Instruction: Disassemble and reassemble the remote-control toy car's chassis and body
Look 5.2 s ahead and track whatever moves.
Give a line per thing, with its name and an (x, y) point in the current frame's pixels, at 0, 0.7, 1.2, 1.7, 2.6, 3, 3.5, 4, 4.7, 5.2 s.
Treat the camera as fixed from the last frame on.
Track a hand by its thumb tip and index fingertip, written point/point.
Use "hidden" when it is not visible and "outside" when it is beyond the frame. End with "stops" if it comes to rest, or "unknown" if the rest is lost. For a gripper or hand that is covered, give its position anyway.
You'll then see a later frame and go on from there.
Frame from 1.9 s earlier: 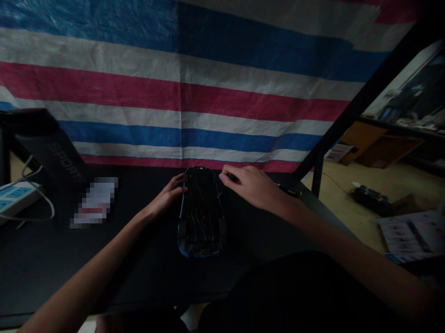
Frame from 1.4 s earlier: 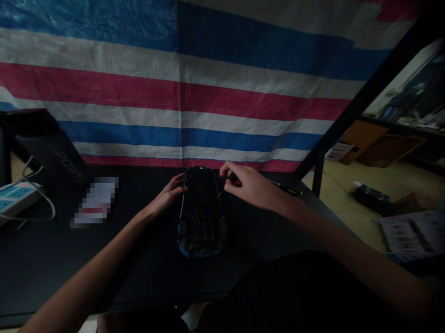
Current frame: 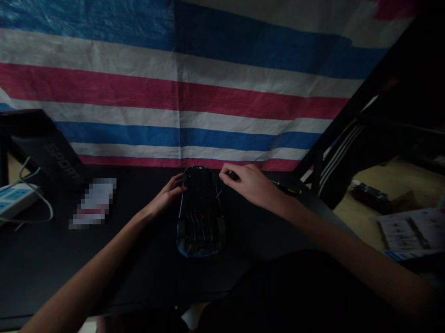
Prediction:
black-handled screwdriver: (229, 176) (223, 176) (218, 174) (227, 173) (221, 199) stops
left hand: (187, 187)/(186, 174) (218, 200)/(217, 194) (216, 200)/(213, 190) (218, 202)/(214, 195) (215, 202)/(213, 198) (217, 201)/(211, 197) (217, 197)/(213, 199) (213, 199)/(212, 202) (215, 199)/(211, 203) (222, 204)/(219, 206)
right hand: (221, 177)/(222, 181) (220, 178)/(216, 175) (214, 174)/(211, 171) (224, 178)/(218, 173) (223, 192)/(213, 189) (220, 193)/(211, 191) stops

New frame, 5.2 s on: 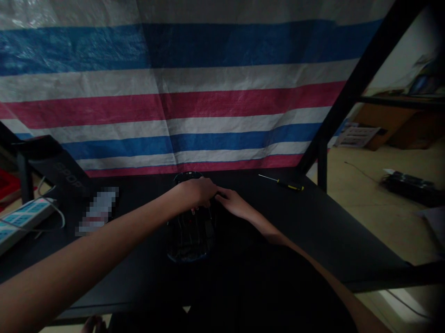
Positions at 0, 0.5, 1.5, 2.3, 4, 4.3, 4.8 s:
black-handled screwdriver: (216, 201) (215, 200) (217, 198) (232, 192) (169, 186) stops
left hand: (214, 208)/(212, 210) (205, 198)/(208, 200) (215, 198)/(209, 198) (181, 184)/(182, 171) (179, 196)/(182, 183) (179, 196)/(181, 179) (179, 196)/(181, 179)
right hand: (214, 197)/(205, 195) (214, 197)/(205, 195) (217, 194)/(208, 192) (230, 183)/(227, 183) (159, 189)/(163, 188) (164, 187)/(164, 187) (165, 187)/(166, 188)

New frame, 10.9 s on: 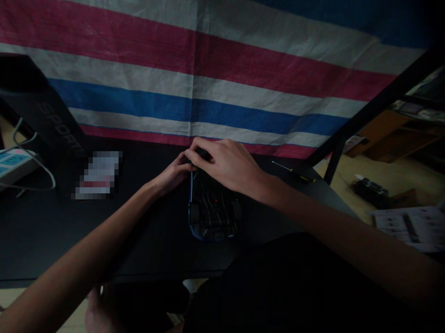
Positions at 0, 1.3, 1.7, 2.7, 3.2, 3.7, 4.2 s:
black-handled screwdriver: (202, 155) (202, 157) (207, 153) (208, 152) (229, 146) (240, 181) (245, 190)
right hand: (189, 154)/(191, 159) (195, 159)/(187, 158) (201, 156)/(197, 152) (208, 165)/(194, 148) (235, 143)/(232, 127) (236, 169)/(236, 173) (237, 168)/(238, 171)

